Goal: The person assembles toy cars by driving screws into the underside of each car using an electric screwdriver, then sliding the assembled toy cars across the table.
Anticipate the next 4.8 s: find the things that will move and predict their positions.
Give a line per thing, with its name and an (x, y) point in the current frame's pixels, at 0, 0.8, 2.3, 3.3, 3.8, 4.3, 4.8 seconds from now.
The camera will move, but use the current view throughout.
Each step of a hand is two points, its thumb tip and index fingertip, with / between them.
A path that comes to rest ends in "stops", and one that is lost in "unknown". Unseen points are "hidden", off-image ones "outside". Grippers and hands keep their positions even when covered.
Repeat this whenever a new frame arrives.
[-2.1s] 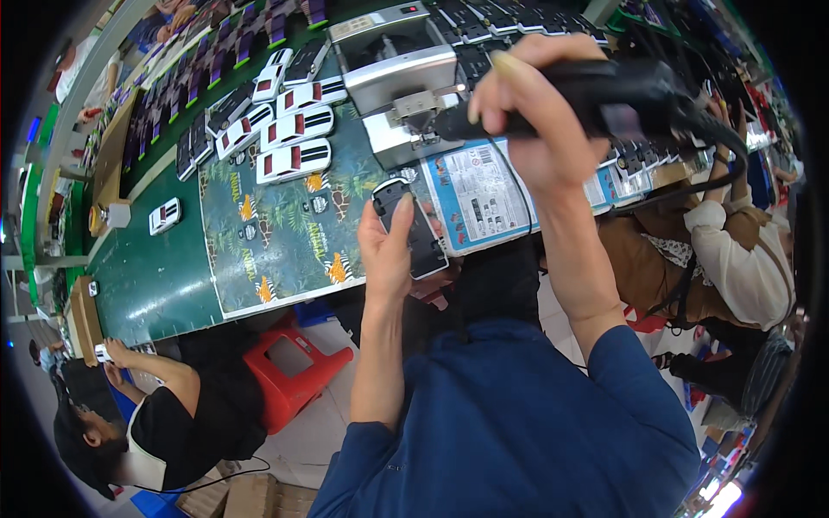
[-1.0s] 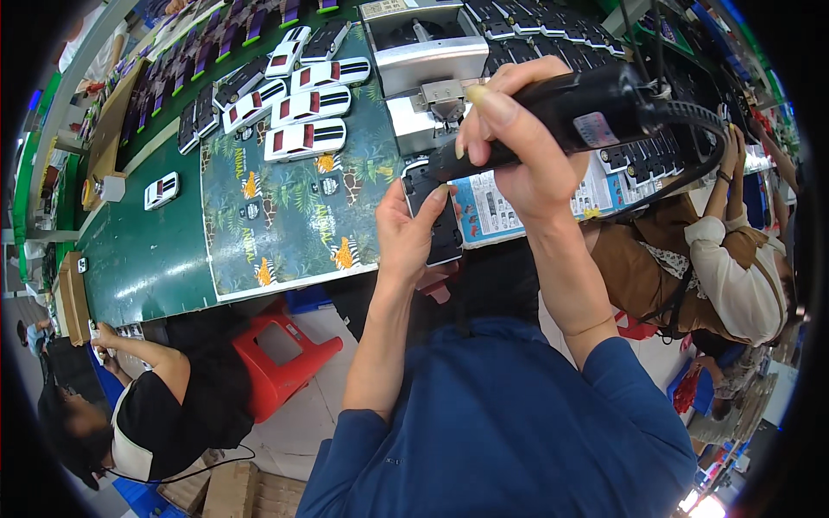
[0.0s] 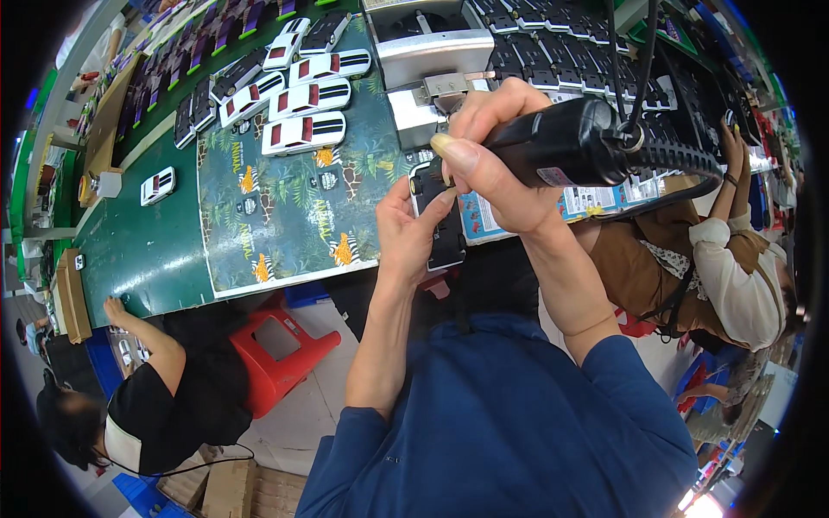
black electric screwdriver: (538, 146) (534, 54) (545, 217) (596, 223) (663, 299) (686, 279) (597, 87)
white toy car with black underside: (438, 215) (415, 229) (397, 230) (140, 252) (76, 275) stops
white toy car with black underside: hidden hidden hidden hidden (608, 135) (587, 160) (419, 212)
left hand: (455, 192)/(446, 178) (426, 204)/(408, 163) (409, 191)/(397, 159) (245, 250)/(200, 219) (594, 136)/(563, 107) (589, 162)/(566, 137) (422, 190)/(419, 181)
right hand: (443, 148)/(473, 140) (449, 42)/(468, 42) (456, 249)/(484, 224) (581, 227)/(584, 203) (617, 327)/(635, 300) (657, 303)/(671, 277) (519, 56)/(540, 52)

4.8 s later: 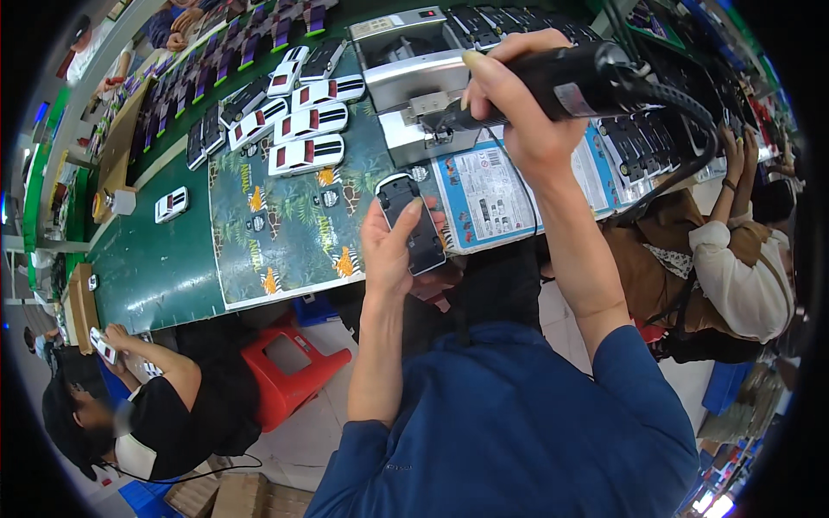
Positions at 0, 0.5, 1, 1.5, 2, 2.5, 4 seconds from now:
black electric screwdriver: (551, 88) (469, 43) (514, 129) (490, 155) (503, 160) (560, 69) (456, 210)
left hand: (415, 204)/(413, 196) (418, 199)/(419, 191) (433, 205)/(427, 190) (436, 207)/(430, 190) (439, 208)/(432, 191) (413, 215)/(401, 184) (374, 202)/(395, 168)
right hand: (475, 71)/(495, 64) (403, 55)/(424, 64) (443, 121)/(457, 115) (408, 168)/(430, 155) (418, 172)/(438, 159) (503, 51)/(510, 40) (411, 251)/(420, 217)

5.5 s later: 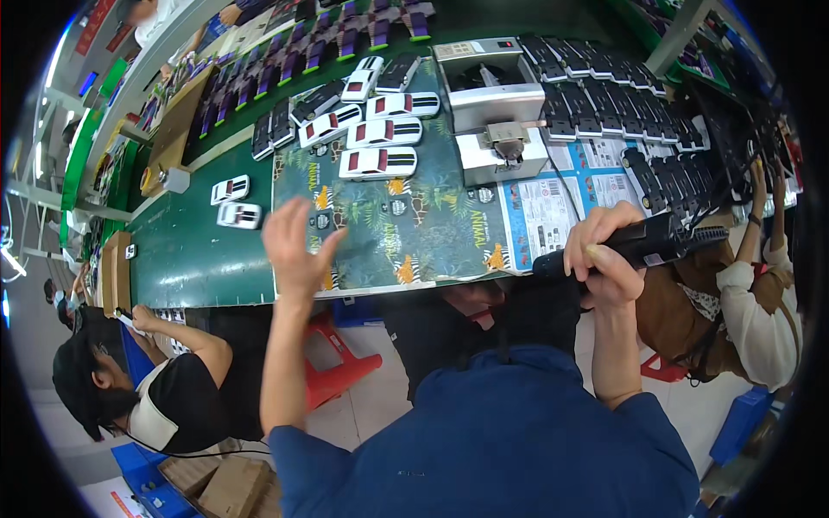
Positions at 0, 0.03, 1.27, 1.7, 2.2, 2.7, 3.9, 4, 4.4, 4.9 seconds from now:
black electric screwdriver: (619, 246) (622, 248) (653, 276) (619, 280) (638, 299) (650, 304) (646, 297) (645, 295) (640, 294) (634, 290)
white toy car with black underside: (641, 179) (641, 179) (574, 187) (563, 207) (556, 203) (554, 199) (560, 207) stops
left hand: (348, 235)/(316, 203) (361, 231)/(331, 204) (583, 190)/(581, 187) (569, 196)/(569, 201) (566, 201)/(561, 199) (559, 194)/(564, 193) (568, 200)/(562, 196) (570, 202)/(563, 201) stops
right hand: (596, 248)/(600, 236) (597, 250)/(601, 238) (615, 297)/(617, 286) (575, 292)/(581, 288) (593, 317)/(596, 302) (601, 326)/(605, 319) (601, 318)/(603, 314) (599, 317)/(602, 312) (597, 317)/(598, 307) (592, 313)/(594, 302)

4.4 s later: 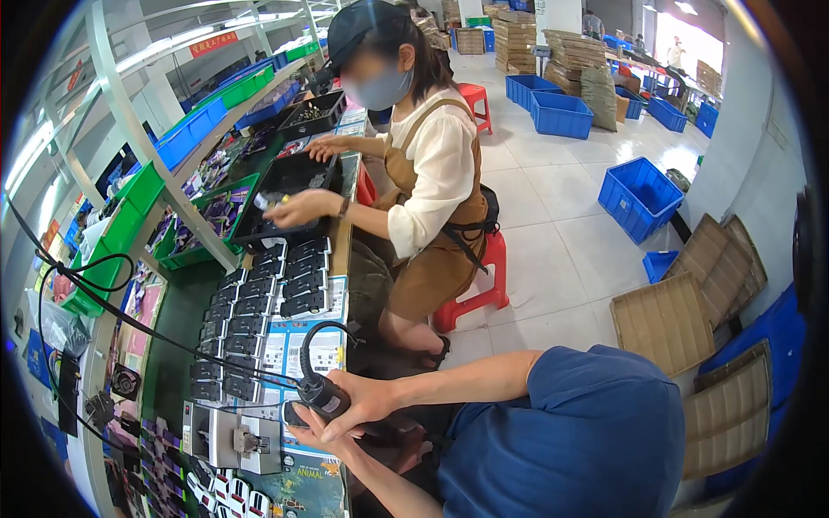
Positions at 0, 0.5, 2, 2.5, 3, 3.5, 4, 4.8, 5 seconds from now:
black electric screwdriver: (324, 396) (324, 400) (212, 415) (213, 429) (238, 439) (240, 447) (243, 445) (225, 433) (246, 452)
white toy car with black underside: (299, 414) (298, 414) (273, 503) (269, 499) (268, 500) (264, 504) (271, 504) (277, 509) (280, 510)
left hand: (295, 408)/(302, 407) (298, 407)/(305, 405) (302, 477)/(296, 474) (301, 469)/(296, 466) (303, 467)/(296, 463) (306, 467)/(297, 464) (304, 466)/(295, 464) (307, 480)/(288, 481) (305, 480)/(288, 485)
right hand: (327, 440)/(334, 429) (327, 442)/(332, 430) (199, 437)/(202, 430) (210, 451)/(217, 444) (230, 462)/(230, 456) (246, 487)/(249, 474) (242, 473)/(241, 462) (214, 449)/(221, 445) (244, 470)/(246, 464)

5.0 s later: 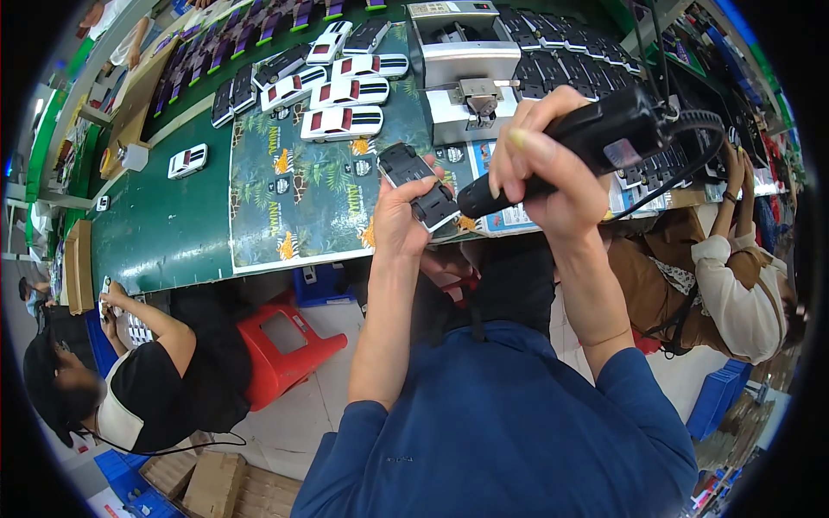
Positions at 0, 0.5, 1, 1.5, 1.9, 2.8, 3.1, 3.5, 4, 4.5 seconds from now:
black electric screwdriver: (570, 149) (539, 159) (538, 166) (528, 160) (517, 183) (526, 194) (536, 201) (631, 225) (673, 264) (652, 231)
white toy car with black underside: (418, 188) (421, 188) (423, 190) (420, 188) (427, 186) (301, 173) (186, 206) (166, 213) stops
white toy car with black underside: hidden hidden hidden hidden hidden hidden hidden hidden (588, 147) (473, 199)
left hand: (431, 183)/(408, 156) (433, 185)/(417, 156) (434, 184)/(416, 157) (432, 183)/(416, 158) (450, 182)/(440, 155) (316, 199)/(292, 154) (275, 217)/(237, 196) (467, 201)/(464, 179) (590, 140)/(562, 110) (474, 170)/(468, 153)
right hand: (527, 138)/(527, 136) (473, 166)/(487, 163) (475, 173)/(490, 161) (464, 173)/(484, 165) (501, 185)/(514, 173) (538, 180)/(536, 169) (542, 190)/(541, 178) (610, 240)/(616, 219) (678, 286)/(679, 256) (669, 227)/(661, 210)

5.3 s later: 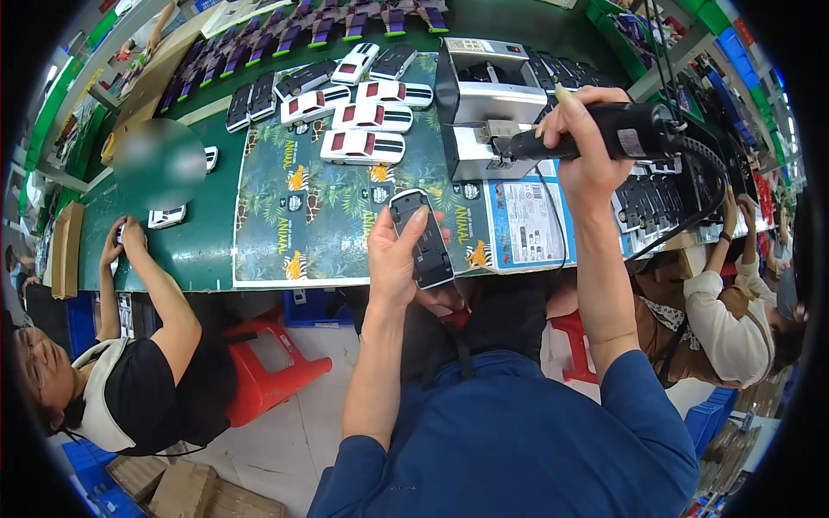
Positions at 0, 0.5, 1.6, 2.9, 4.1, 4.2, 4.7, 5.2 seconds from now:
black electric screwdriver: (593, 135) (576, 125) (562, 104) (586, 123) (506, 174) (503, 176) (536, 200) (586, 123)
white toy car with black underside: (422, 238) (430, 233) (425, 233) (422, 241) (424, 250) (427, 249) (427, 250) (400, 240)
left hand: (421, 213)/(419, 207) (431, 206)/(429, 198) (425, 204)/(427, 196) (427, 220)/(422, 209) (437, 231)/(432, 216) (440, 231)/(435, 216) (435, 231)/(430, 215) (417, 242)/(398, 202)
right hand: (560, 100)/(570, 100) (557, 98)/(553, 96) (543, 78)/(533, 65) (543, 90)/(552, 97) (443, 178)/(464, 171) (446, 181)/(469, 170) (495, 196)/(512, 183) (540, 95)/(550, 105)

